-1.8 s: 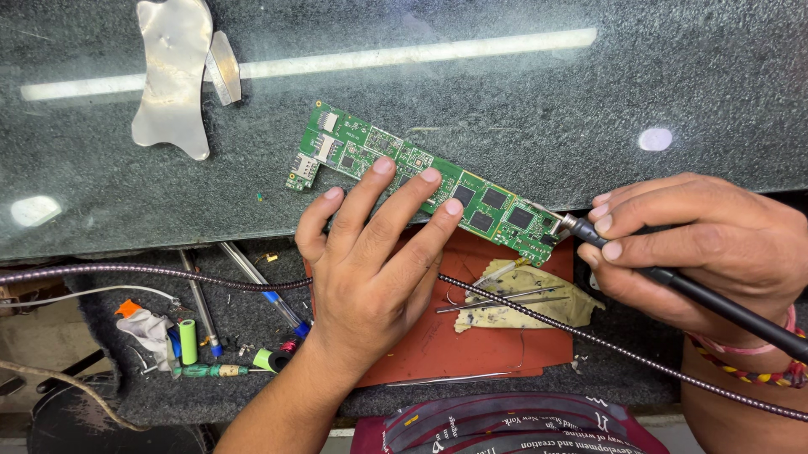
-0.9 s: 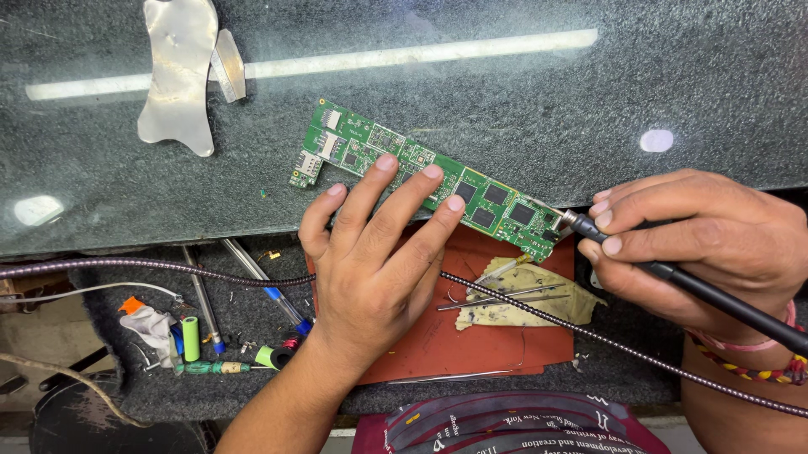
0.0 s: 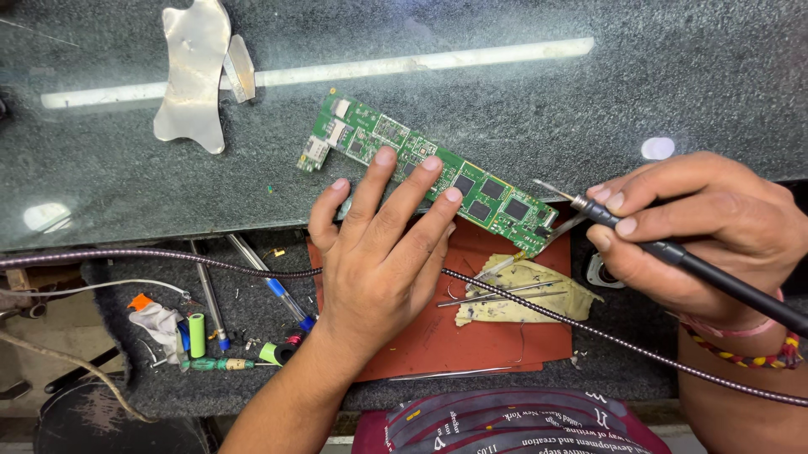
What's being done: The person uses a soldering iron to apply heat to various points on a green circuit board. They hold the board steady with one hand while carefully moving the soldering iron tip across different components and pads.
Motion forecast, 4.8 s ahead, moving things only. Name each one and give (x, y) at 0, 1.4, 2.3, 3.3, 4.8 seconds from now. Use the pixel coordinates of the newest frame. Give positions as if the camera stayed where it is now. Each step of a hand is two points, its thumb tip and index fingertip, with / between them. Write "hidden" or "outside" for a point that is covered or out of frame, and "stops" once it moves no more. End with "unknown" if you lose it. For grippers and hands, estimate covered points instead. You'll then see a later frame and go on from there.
green circuit board: (432, 170) (480, 182) (495, 170) stops
black soldering iron: (672, 253) (634, 305) (642, 271) (629, 261) (632, 259)
left hand: (444, 223)/(454, 192) (420, 239)/(410, 193) (455, 260)/(472, 214) stops
right hand: (594, 228)/(629, 224) (564, 289)/(586, 290) (564, 240)/(588, 228) (562, 243)/(586, 227) (564, 234)/(592, 223)

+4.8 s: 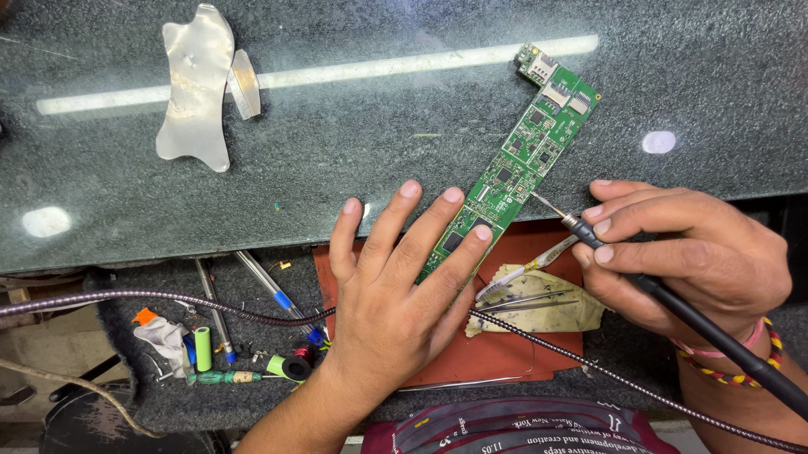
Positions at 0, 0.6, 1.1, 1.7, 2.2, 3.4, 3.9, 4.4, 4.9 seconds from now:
left hand: (469, 277)/(484, 232) (468, 278)/(482, 234) (469, 277)/(484, 232) (468, 278)/(482, 234) (468, 277)/(483, 233) (469, 277)/(484, 232) (468, 277)/(483, 233) (469, 278)/(481, 233) (487, 278)/(477, 228)

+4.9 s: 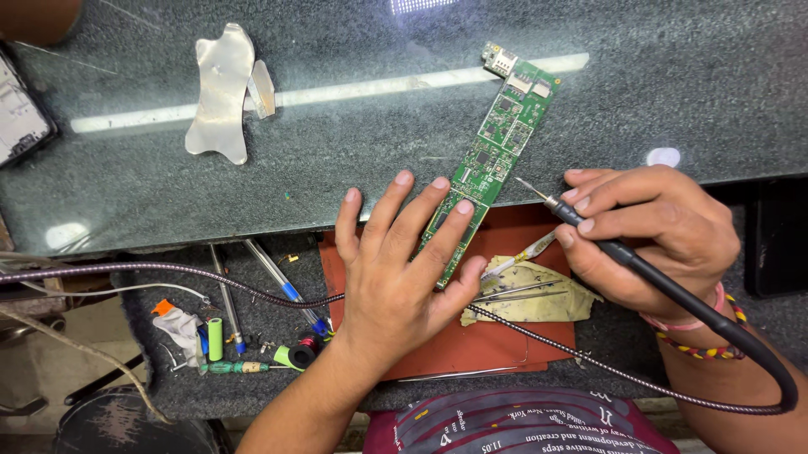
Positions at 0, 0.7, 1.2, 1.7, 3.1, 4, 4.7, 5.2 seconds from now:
green circuit board: (485, 170) (488, 180) (481, 187) (486, 191) (486, 191) (485, 190) (484, 191) (464, 177)
black soldering iron: (625, 257) (622, 256) (620, 253) (606, 251) (602, 255) (603, 250) (610, 249) (629, 250)
left hand: (478, 259)/(467, 210) (454, 246)/(462, 218) (452, 255)/(456, 222) (461, 264)/(463, 228) (460, 262)/(465, 225) (459, 253)/(462, 228) (457, 259)/(462, 232) (455, 239)/(460, 221)
right hand: (560, 226)/(589, 220) (563, 230)/(594, 228) (566, 230)/(593, 226) (552, 236)/(582, 227) (545, 237)/(576, 231) (548, 232)/(578, 224) (558, 224)/(587, 221) (574, 218)/(608, 217)

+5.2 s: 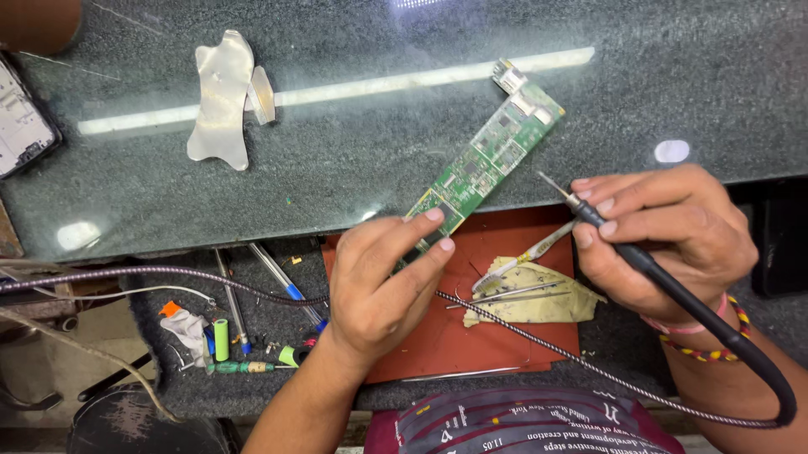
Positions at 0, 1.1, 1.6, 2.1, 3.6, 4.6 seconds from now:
green circuit board: (467, 180) (444, 160) (444, 160) (444, 160) (470, 164) (471, 164)
black soldering iron: (634, 256) (658, 235) (653, 232) (655, 236) (552, 254) (551, 256)
left hand: (457, 245)/(462, 227) outside/(331, 451) unknown
right hand: (578, 224)/(612, 222) (616, 190)/(645, 195) (607, 192)/(638, 198) (609, 195)/(643, 201) (500, 231)/(517, 224) (499, 232)/(519, 228)

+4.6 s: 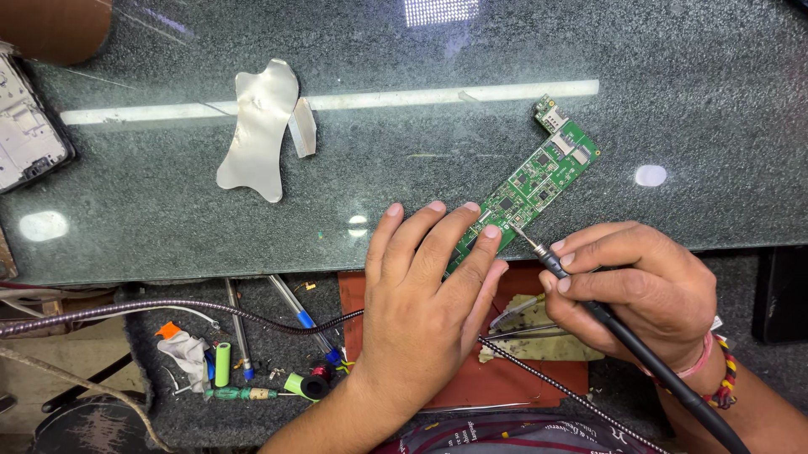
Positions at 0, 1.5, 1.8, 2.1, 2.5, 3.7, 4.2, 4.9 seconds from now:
right hand: (540, 279)/(567, 281) (546, 272)/(574, 273) (548, 269)/(575, 272) (551, 264)/(579, 269) (550, 264)/(577, 268) (542, 271)/(567, 272) (543, 268)/(568, 272) (553, 275)/(585, 278)

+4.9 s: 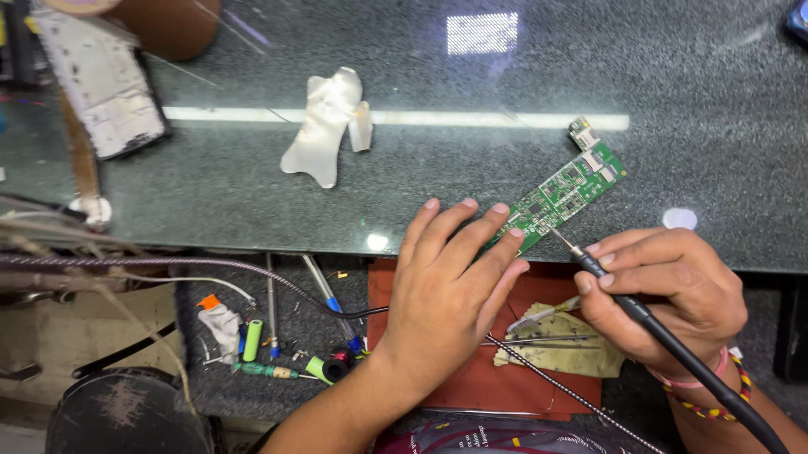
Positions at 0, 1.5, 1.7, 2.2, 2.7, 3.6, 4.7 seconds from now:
green circuit board: (540, 212) (508, 247) (513, 228) (533, 213) (571, 197) (571, 155) (571, 156)
black soldering iron: (634, 308) (684, 312) (685, 325) (647, 320) (617, 335) (582, 324) (585, 322)
left hand: (521, 272)/(519, 233) (481, 297)/(465, 239) (470, 298)/(460, 247) (463, 283)/(442, 232) (494, 283)/(475, 240) (492, 267)/(475, 262) (495, 266)/(482, 261)
right hand: (582, 273)/(613, 277) (643, 286)/(659, 287) (624, 286)/(644, 284) (593, 287)/(620, 289) (553, 310)/(580, 312) (521, 304)/(541, 297) (525, 310)/(544, 294)

